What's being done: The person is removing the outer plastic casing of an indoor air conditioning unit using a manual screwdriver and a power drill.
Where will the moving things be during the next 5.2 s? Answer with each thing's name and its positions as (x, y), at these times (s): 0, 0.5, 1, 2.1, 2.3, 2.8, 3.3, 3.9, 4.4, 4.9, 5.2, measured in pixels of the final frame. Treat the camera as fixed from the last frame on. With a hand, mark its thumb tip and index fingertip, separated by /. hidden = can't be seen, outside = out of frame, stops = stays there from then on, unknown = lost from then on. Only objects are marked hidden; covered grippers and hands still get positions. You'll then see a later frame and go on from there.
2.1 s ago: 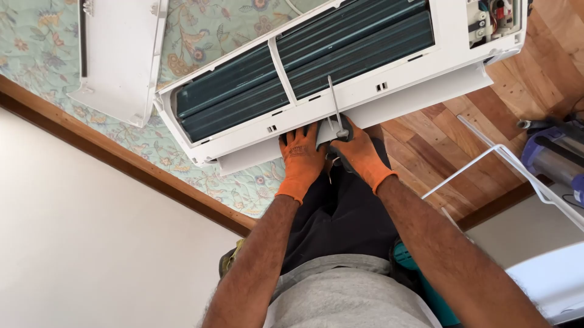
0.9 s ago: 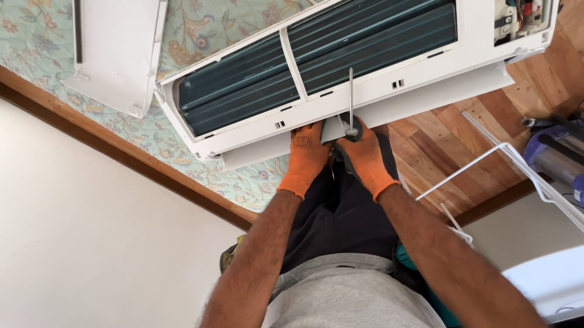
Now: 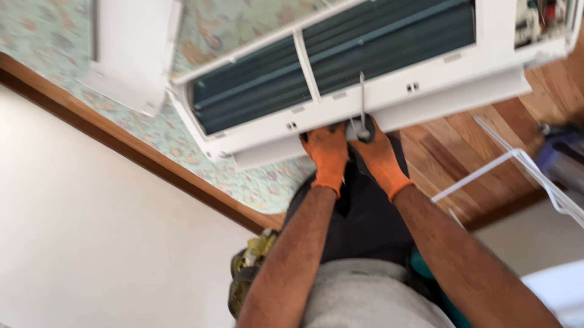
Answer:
long white louver flap: (381, 118) (381, 126) (389, 121) (384, 125) (375, 135) (394, 152) (294, 198) outside outside (148, 25) (148, 25)
dark-handled manual screwdriver: (363, 123) (365, 132) (365, 133) (362, 132) (370, 131) (418, 135) (331, 200) (406, 206) (404, 200) (418, 204) (425, 212)
left hand: (345, 120)/(332, 125) (348, 122)/(337, 128) (356, 109)/(326, 124) (318, 160)/(323, 129) (308, 152)/(321, 140) (328, 188)/(337, 181) (230, 225)/(240, 205) (128, 51)/(118, 18) (161, 44)/(145, 17) (364, 159)/(362, 141) (368, 140)/(374, 125)
right hand: (349, 135)/(361, 112) (351, 144)/(363, 122) (355, 144)/(363, 123) (351, 150)/(363, 128) (372, 149)/(380, 122) (419, 151)/(429, 139) (328, 202)/(323, 177) (399, 213)/(404, 179) (399, 214)/(402, 205) (404, 233)/(416, 210) (418, 232)/(428, 206)

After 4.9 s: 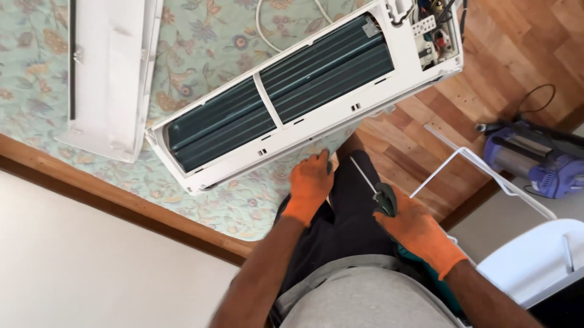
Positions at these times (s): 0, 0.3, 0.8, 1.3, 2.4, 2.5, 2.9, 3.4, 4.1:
dark-handled manual screwdriver: (379, 194) (385, 201) (371, 186) (352, 166) (344, 160) (346, 169) (350, 161) (333, 138) (349, 169)
left hand: (330, 167)/(326, 152) (331, 151)/(333, 136) (325, 164)/(325, 153) (330, 144)/(324, 137) (335, 142)/(331, 137) (336, 165)/(330, 153) (330, 147)/(331, 146) (340, 144)/(336, 132) (346, 151)/(340, 146)
right hand: (371, 221)/(378, 201) (383, 218)/(388, 196) (373, 208)/(373, 176) (354, 183)/(356, 162) (344, 176)/(346, 153) (341, 181)/(348, 161) (354, 179)/(354, 155) (339, 149)/(348, 140) (354, 189)/(351, 166)

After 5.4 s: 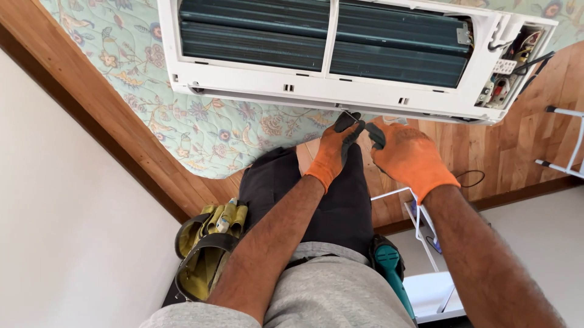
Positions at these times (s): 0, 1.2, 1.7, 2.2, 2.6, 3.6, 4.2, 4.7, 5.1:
dark-handled manual screwdriver: (370, 130) (361, 136) (363, 135) (361, 138) (365, 142) (364, 139) (369, 140) (363, 139) (362, 143)
left hand: (362, 123)/(352, 120) (357, 123)/(351, 120) (352, 119)/(354, 121) (357, 122)/(361, 126) (360, 121)/(368, 133) (365, 118)/(369, 130) (365, 125)/(366, 134) stops
right hand: (374, 149)/(381, 144) (356, 154)/(366, 142) (364, 125)/(359, 133) (345, 144)/(363, 159) (355, 168)/(381, 137) (348, 174)/(384, 127) (357, 153)/(380, 160) (364, 161)/(373, 154) (353, 166)/(378, 165)

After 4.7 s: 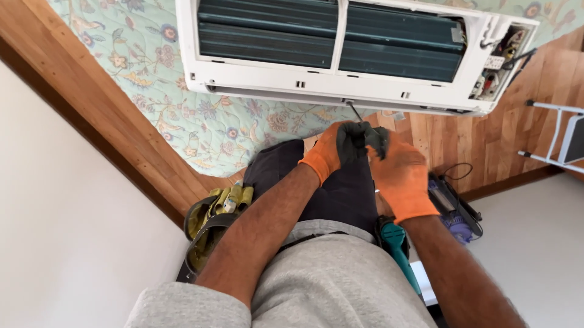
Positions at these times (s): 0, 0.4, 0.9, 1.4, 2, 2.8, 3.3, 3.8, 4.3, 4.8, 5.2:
dark-handled manual screwdriver: (369, 131) (368, 135) (366, 133) (374, 128) (380, 130) (436, 172) (481, 156) (516, 143) (470, 163) outside (449, 305)
left hand: (366, 122)/(366, 128) (364, 125)/(364, 129) (363, 130)/(363, 131) (361, 134)/(362, 132) (345, 129)/(347, 124) (364, 85)/(364, 85) outside outside (393, 110)/(393, 98) (294, 158)/(296, 139) (265, 163)/(267, 139)
right hand: (373, 150)/(382, 143) (364, 155)/(386, 153) (370, 155)/(379, 144) (374, 142)/(380, 121) (386, 151)/(380, 133) (443, 197)/(445, 174) unknown

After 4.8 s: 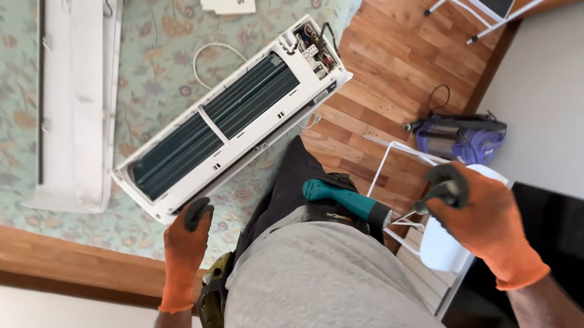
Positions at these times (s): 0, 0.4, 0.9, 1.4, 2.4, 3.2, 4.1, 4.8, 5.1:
white indoor air conditioner unit: (235, 120) (235, 120) (235, 120) (235, 120) (243, 122) (260, 107) (244, 128) (248, 135) (255, 146)
dark-handled manual screwdriver: (431, 200) (394, 217) (376, 226) hidden hidden hidden hidden hidden hidden
left hand: (207, 213)/(208, 202) (193, 229)/(192, 216) (199, 232)/(198, 219) (252, 229)/(252, 212) (179, 205)/(143, 213) (175, 210)/(156, 219) (173, 207)/(147, 210) (160, 145)/(170, 136) (176, 160)/(179, 147)
right hand: (437, 204)/(428, 186) (394, 225)/(393, 208) (366, 231)/(363, 218) (378, 209)/(370, 200) (337, 109)/(358, 92) (329, 84)/(331, 67) (331, 86)/(344, 74) (252, 34)/(263, 33) (262, 48)/(272, 46)

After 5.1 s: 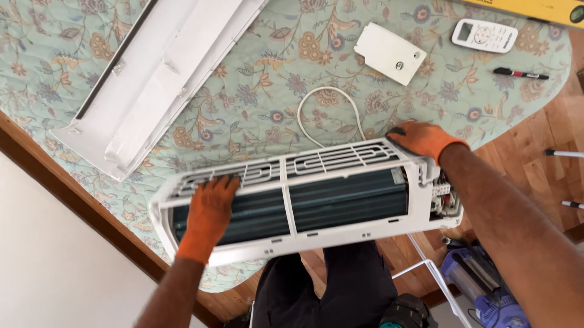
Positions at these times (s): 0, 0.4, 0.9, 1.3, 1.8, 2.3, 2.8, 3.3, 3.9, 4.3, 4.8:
white indoor air conditioner unit: (306, 200) (311, 215) (315, 227) (315, 233) (313, 225) (312, 223) (309, 218) (311, 217) (310, 214) (320, 212) (326, 209)
left hand: (226, 196)/(237, 183) (227, 227)/(234, 206) (184, 206)/(202, 203) (171, 220)/(181, 216) (168, 208)/(181, 197) (172, 212)/(177, 203) (180, 196)/(190, 193) (189, 199)/(189, 192) (177, 198)/(181, 194) (260, 184)/(267, 174) (254, 181)/(264, 178)
right hand: (388, 132)/(396, 129) (377, 157)/(390, 149) (383, 174)/(395, 159) (375, 178)/(392, 158) (371, 172)/(392, 154) (369, 173)/(387, 154) (367, 172)/(385, 156) (371, 173)/(388, 155) (366, 169)/(383, 160) (365, 169)/(380, 151) (367, 169)/(381, 150)

